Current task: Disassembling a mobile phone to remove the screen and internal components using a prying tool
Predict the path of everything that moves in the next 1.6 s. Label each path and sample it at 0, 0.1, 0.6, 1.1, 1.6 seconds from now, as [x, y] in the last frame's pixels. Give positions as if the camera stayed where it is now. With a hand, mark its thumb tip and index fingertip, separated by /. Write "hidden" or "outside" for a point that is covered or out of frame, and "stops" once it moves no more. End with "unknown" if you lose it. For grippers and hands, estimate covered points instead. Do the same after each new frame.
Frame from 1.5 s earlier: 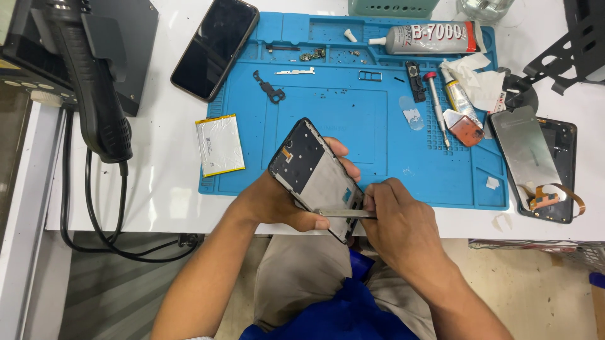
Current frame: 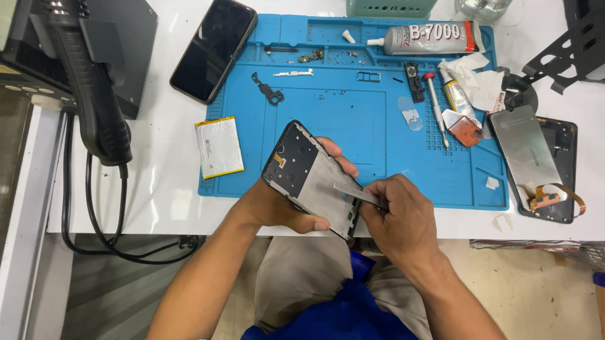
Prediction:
flat metal prying tool: [362, 195] [359, 196] [397, 189] [382, 181] [387, 182]
right hand: [374, 202]/[372, 195] [373, 201]/[374, 194] [381, 188]/[385, 205] [370, 188]/[372, 203] [386, 190]/[389, 202]

